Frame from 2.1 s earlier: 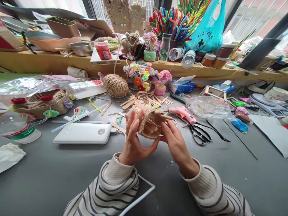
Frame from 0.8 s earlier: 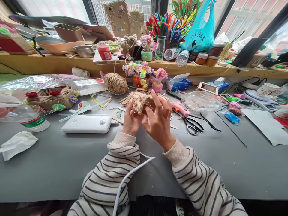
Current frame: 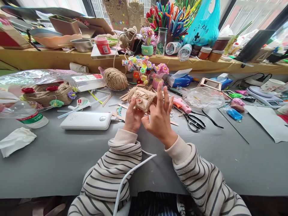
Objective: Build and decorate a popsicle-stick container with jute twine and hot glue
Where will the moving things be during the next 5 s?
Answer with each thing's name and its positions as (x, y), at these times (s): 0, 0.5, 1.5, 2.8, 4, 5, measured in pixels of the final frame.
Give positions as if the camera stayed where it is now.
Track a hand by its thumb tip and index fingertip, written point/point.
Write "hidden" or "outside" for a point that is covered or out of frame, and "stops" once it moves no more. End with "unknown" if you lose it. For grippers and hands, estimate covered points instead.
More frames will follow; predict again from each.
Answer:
twine-wrapped popsicle-stick container: (143, 99) (142, 99) (136, 97) (135, 99) (135, 99) (137, 94)
wooden popsicle stick: hidden hidden hidden (150, 105) (142, 108) hidden
left hand: (134, 97)/(141, 95) (134, 97)/(142, 95) (123, 99)/(130, 92) (122, 99)/(131, 94) (122, 99)/(131, 93) (125, 100)/(137, 95)
right hand: (145, 114)/(145, 109) (144, 115)/(144, 108) (145, 106)/(143, 105) (160, 105)/(159, 104) (140, 107)/(143, 108) (145, 99)/(149, 106)

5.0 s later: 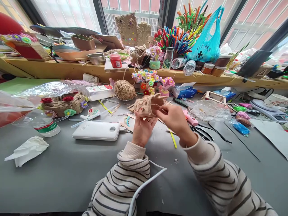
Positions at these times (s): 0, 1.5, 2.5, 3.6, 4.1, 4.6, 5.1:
twine-wrapped popsicle-stick container: (148, 107) (161, 112) (158, 124) stops
wooden popsicle stick: hidden hidden (171, 128) (174, 123) (174, 137) (174, 136) (180, 132)
left hand: (136, 111)/(147, 106) (145, 122)/(147, 114) (147, 120)/(148, 117) (177, 133)/(172, 138) (178, 145)/(174, 151) (175, 144)/(175, 149) (160, 130)/(158, 126)
right hand: (156, 112)/(160, 118) (167, 104)/(174, 103) (174, 113)/(163, 105) (176, 129)/(174, 132) (177, 142)/(175, 145) (176, 142)/(174, 143) (182, 136)/(178, 136)

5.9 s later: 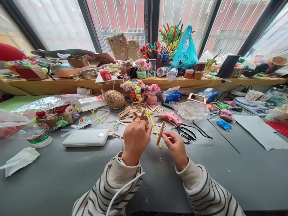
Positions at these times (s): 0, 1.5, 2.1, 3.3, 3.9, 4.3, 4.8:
twine-wrapped popsicle-stick container: (141, 119) (127, 120) (127, 120) (122, 120) (132, 122) (130, 122) (130, 122)
wooden popsicle stick: (161, 133) (158, 136) (156, 137) stops
left hand: (151, 125)/(146, 128) (145, 144)/(145, 147) (131, 130)/(129, 124) (119, 116)/(113, 116) (126, 111)/(126, 112) (123, 111)/(122, 113) (123, 108)/(121, 109)
right hand: (162, 135)/(159, 135) (160, 137)/(157, 138) (158, 138)/(155, 140) stops

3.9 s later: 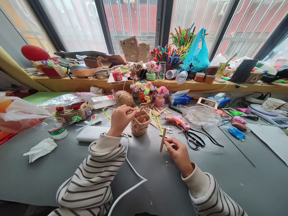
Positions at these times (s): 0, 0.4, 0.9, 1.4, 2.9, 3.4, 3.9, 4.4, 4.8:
wooden popsicle stick: (163, 140) (163, 140) (163, 140) (163, 139) (156, 133) (156, 133) (157, 133) (158, 135) (161, 132)
left hand: (135, 111)/(135, 112) (132, 111)/(131, 113) (133, 108)/(131, 109) (157, 145)/(154, 148) (158, 141)/(157, 150) (155, 139)/(155, 151) (157, 141)/(156, 153) (158, 143)/(158, 155) (131, 123)/(130, 125)
right hand: (165, 142)/(162, 143) (165, 142)/(162, 143) (165, 142)/(162, 143) (165, 141)/(162, 142) (157, 137)/(155, 140) (156, 142)/(154, 144) (158, 141)/(156, 145) (158, 142)/(159, 147) (161, 138)/(160, 143)

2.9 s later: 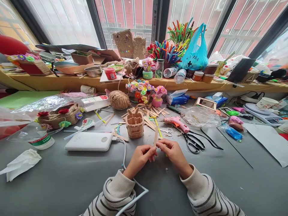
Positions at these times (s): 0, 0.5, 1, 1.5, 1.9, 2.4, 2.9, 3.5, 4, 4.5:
twine-wrapped popsicle-stick container: (135, 125) (135, 125) (135, 125) (135, 125) (135, 125) (134, 126) (137, 136) (136, 136) (138, 126) hidden
left hand: (158, 148)/(156, 158) (155, 146)/(155, 158) (157, 148)/(155, 160) (158, 150)/(158, 162) (128, 130)/(127, 131) (127, 115)/(123, 122) (126, 132)/(123, 138) (127, 129)/(125, 133) (127, 118)/(123, 123) unknown
right hand: (157, 143)/(155, 147) (156, 149)/(153, 151) (158, 148)/(155, 151) (158, 149)/(159, 154) (160, 145)/(160, 150) stops

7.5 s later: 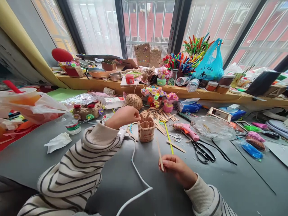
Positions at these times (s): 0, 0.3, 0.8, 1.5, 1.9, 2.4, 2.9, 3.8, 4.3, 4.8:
wooden popsicle stick: (160, 156) (159, 155) (162, 148) (165, 151) (163, 148) (164, 146) (165, 146) (164, 153) (163, 147) (165, 148)
left hand: (139, 121)/(139, 122) (139, 127)/(141, 126) (158, 138)/(157, 139) (165, 157)/(162, 163) (166, 154)/(160, 162) (166, 152)/(161, 159) (168, 152)/(163, 158) (165, 147)/(162, 154) (166, 147)/(162, 154) (167, 148)/(162, 155)
right hand: (162, 162)/(161, 170) (161, 163)/(161, 171) (164, 156)/(162, 160) (167, 161)/(165, 163) (165, 159)/(164, 161) (164, 156)/(164, 162) (166, 155)/(165, 164) (170, 147)/(169, 156) (165, 158)/(162, 165) (164, 158)/(164, 165)

